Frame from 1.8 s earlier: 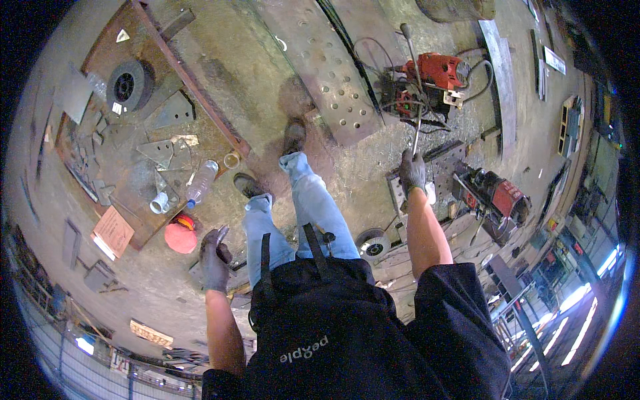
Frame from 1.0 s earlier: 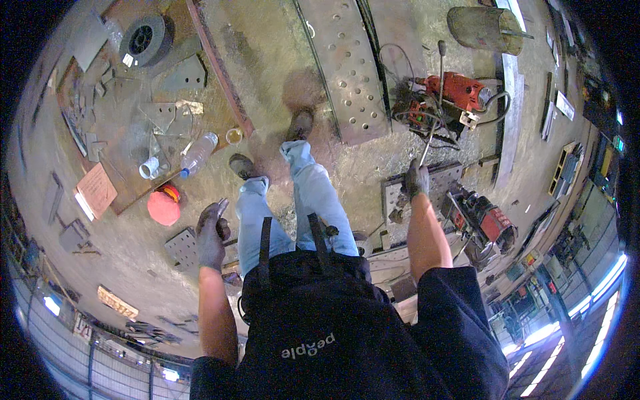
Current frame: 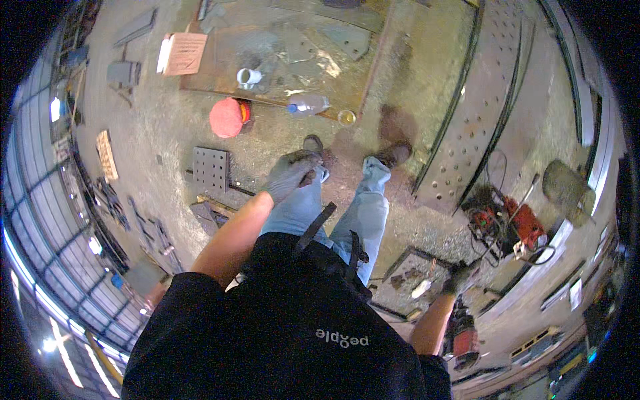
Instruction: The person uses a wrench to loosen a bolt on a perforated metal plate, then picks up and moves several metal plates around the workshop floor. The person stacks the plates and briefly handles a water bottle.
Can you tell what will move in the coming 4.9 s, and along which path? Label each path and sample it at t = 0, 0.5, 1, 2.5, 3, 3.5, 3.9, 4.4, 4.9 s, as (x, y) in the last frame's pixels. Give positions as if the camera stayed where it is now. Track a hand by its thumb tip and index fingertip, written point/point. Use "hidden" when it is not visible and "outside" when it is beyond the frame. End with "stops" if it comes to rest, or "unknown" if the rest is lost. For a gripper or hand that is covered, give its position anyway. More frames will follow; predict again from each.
short silver annular cutter bit: (308, 178) (318, 172) (243, 171) (223, 138) (242, 81) (213, 75) (197, 72) stops
thin steel pin: (486, 251) (298, 177) hidden hidden hidden hidden hidden hidden hidden
left hand: (313, 161)/(319, 163) (241, 185)/(255, 188) (167, 202)/(175, 195) (159, 166)/(163, 162) (215, 227)/(223, 229) (197, 206)/(205, 205) (194, 200)/(203, 197) (211, 217)/(220, 213) (206, 240)/(214, 237)
right hand: (478, 262)/(474, 259) (308, 168)/(304, 169) (171, 189)/(176, 198) (167, 166)/(171, 164) (197, 113)/(200, 111) (181, 95)/(186, 90) (215, 81)/(218, 82) (158, 106)/(161, 105) (166, 147)/(170, 143)

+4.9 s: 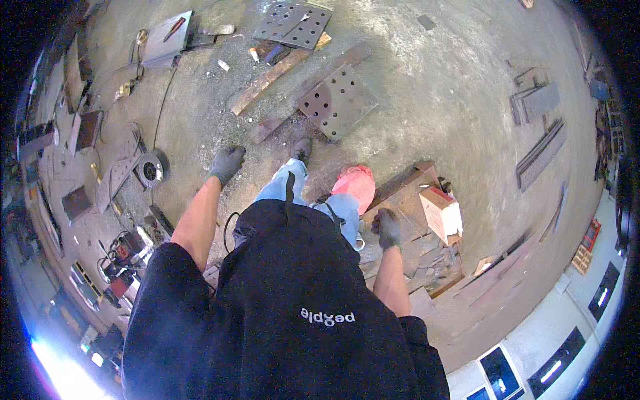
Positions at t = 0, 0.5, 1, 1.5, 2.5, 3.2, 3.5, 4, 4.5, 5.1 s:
silver combination wrench: (320, 7) (320, 7) (320, 7) (320, 7) (320, 7) (320, 7) (320, 7) (320, 7) (298, 20) (308, 10)
open-end spud wrench with tapered handle: (296, 25) (296, 25) (296, 25) (296, 25) (296, 25) (296, 25) (296, 25) (296, 25) (295, 28) (304, 14)
left hand: (243, 150)/(242, 155) (266, 135)/(265, 142) (343, 92)/(337, 101) (362, 132)/(357, 140) (364, 48)/(363, 62) outside outside (344, 5)/(348, 6) (339, 5)/(341, 7) (314, 15)/(314, 15)
right hand: (380, 211)/(378, 212) (395, 231)/(393, 233) (479, 147)/(479, 149) (479, 70)/(475, 72) (488, 42)/(488, 44) outside (334, 5)/(335, 5) (333, 11)/(332, 8) (307, 19)/(299, 16) (318, 9)/(323, 10)

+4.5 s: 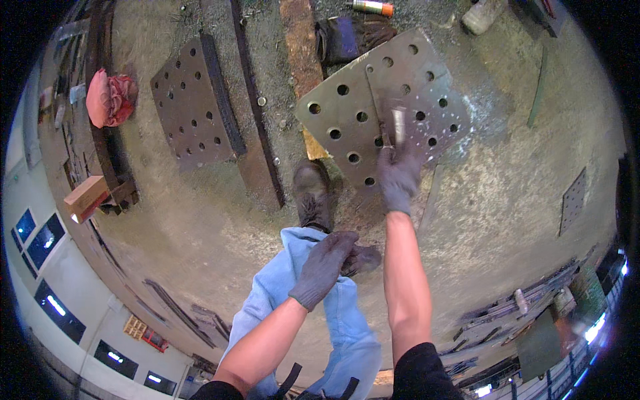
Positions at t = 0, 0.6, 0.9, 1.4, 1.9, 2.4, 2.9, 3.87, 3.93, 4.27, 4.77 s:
silver combination wrench: (399, 135) (401, 171) (443, 186) (554, 89) (554, 58) (554, 64) (558, 64) hidden hidden hidden hidden
open-end spud wrench with tapered handle: (381, 115) (394, 157) (440, 149) (545, 50) (546, 31) (546, 39) (551, 45) hidden hidden hidden hidden
small white and orange spray can: (372, 7) (372, 7) (372, 7) (372, 7) (366, 10) outside outside hidden hidden (422, 393) hidden
small pale spray can: outside outside outside outside outside outside outside hidden hidden (469, 357) hidden
left hand: (348, 242)/(352, 238) (357, 178)/(364, 176) (351, 122)/(347, 115) (359, 14)/(343, 31) (375, 21)/(352, 28) outside outside unknown
right hand: (389, 152)/(411, 146) (389, 190)/(383, 196) (414, 193)/(408, 200) (534, 92)/(533, 100) (539, 62)/(542, 72) (543, 63)/(536, 78) (544, 62)/(542, 72) (608, 196)/(609, 198) (613, 176)/(614, 180) unknown

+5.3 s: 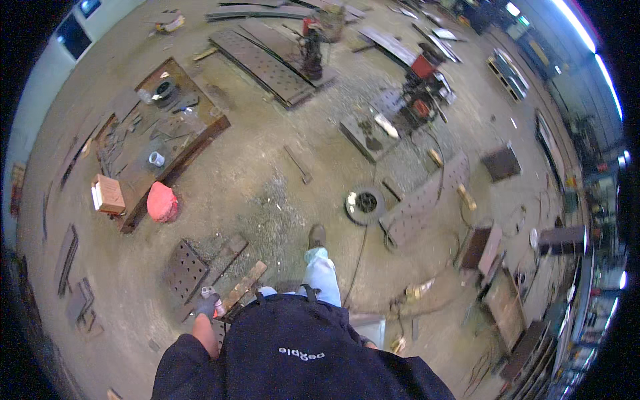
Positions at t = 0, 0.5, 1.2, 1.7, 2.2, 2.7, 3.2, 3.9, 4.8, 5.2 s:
silver combination wrench: (363, 271) (377, 116) (244, 116) (185, 125) (150, 159) (142, 187) (135, 195) stops
open-end spud wrench with tapered handle: (362, 263) (375, 118) (253, 120) (195, 129) (157, 163) (149, 190) (143, 187) stops
small white and orange spray can: (208, 295) (204, 250) (139, 209) (115, 202) (119, 206) (132, 216) (127, 203) (130, 212) (125, 209) (125, 209)
small pale spray can: (217, 304) (215, 248) (149, 204) (120, 197) (125, 202) (138, 213) (131, 201) stops
left hand: (215, 293)/(206, 294) (215, 243)/(214, 250) (144, 201)/(148, 206) (118, 197)/(121, 201) (125, 203)/(127, 209) (139, 213)/(140, 217) (134, 203)/(130, 202) (136, 212)/(133, 212) (146, 236)/(149, 242) (174, 238)/(184, 243)
right hand: (345, 332)/(350, 334) (375, 136)/(379, 142) (297, 163)/(303, 166) (200, 132)/(206, 133) (160, 164)/(165, 163) (151, 184)/(152, 183) (156, 199)/(159, 199) (131, 208)/(129, 207) (159, 180)/(162, 179) (140, 164)/(144, 163)

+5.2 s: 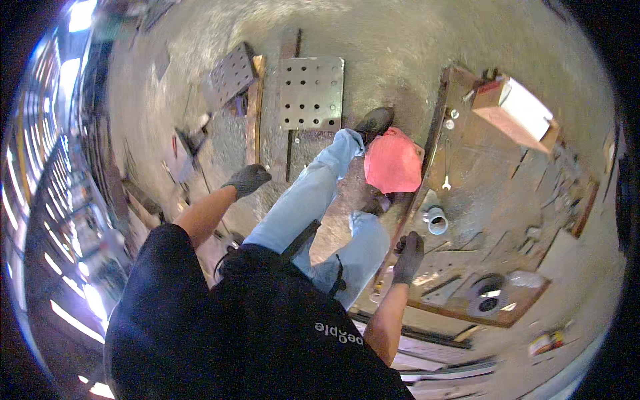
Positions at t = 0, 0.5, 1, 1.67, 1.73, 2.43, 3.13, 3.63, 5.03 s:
left hand: (270, 180)/(264, 179) (261, 266)/(264, 265) (214, 227)/(222, 226) (237, 236)/(244, 239) (234, 234)/(241, 237) (237, 128)/(250, 136) (275, 103)/(289, 110) (263, 87)/(279, 87) (250, 181)/(260, 175)
right hand: (413, 236)/(410, 236) (424, 274)/(422, 281) (303, 160)/(313, 169) (360, 153)/(365, 156) (357, 135)/(363, 139) outside outside outside (230, 76)/(238, 77)

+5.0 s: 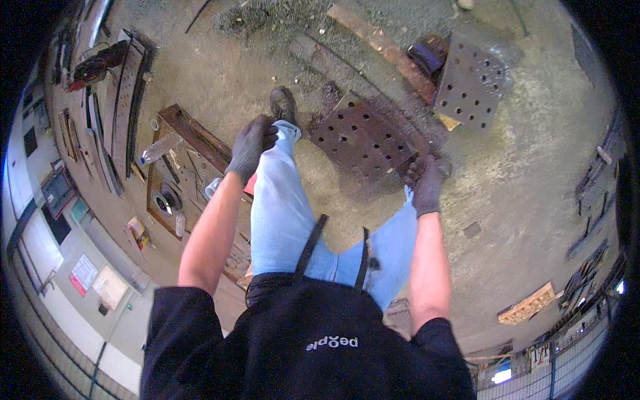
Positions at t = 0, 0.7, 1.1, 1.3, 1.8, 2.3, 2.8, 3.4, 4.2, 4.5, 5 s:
thick perforated square steel plate: (364, 139) (360, 139) (360, 139) (359, 141) (356, 147) (345, 146) (330, 143) (324, 140) stops
left hand: (262, 122)/(271, 125) (300, 138)/(308, 148) (310, 152)/(325, 159) (311, 155)/(326, 163) (319, 172)/(339, 177) (313, 178)/(332, 180) (299, 171)/(316, 175) (301, 170)/(318, 175) (301, 170)/(316, 175) (304, 172)/(316, 178) (298, 172)/(310, 181)
right hand: (429, 154)/(419, 154) (398, 158)/(396, 160) (401, 159)/(397, 160) (401, 159)/(397, 161) (396, 170)/(400, 174) (367, 170)/(378, 172) (343, 170)/(349, 177) (347, 141)/(367, 137) (328, 124)/(350, 126) (329, 129)/(346, 133) (322, 120)/(346, 127)

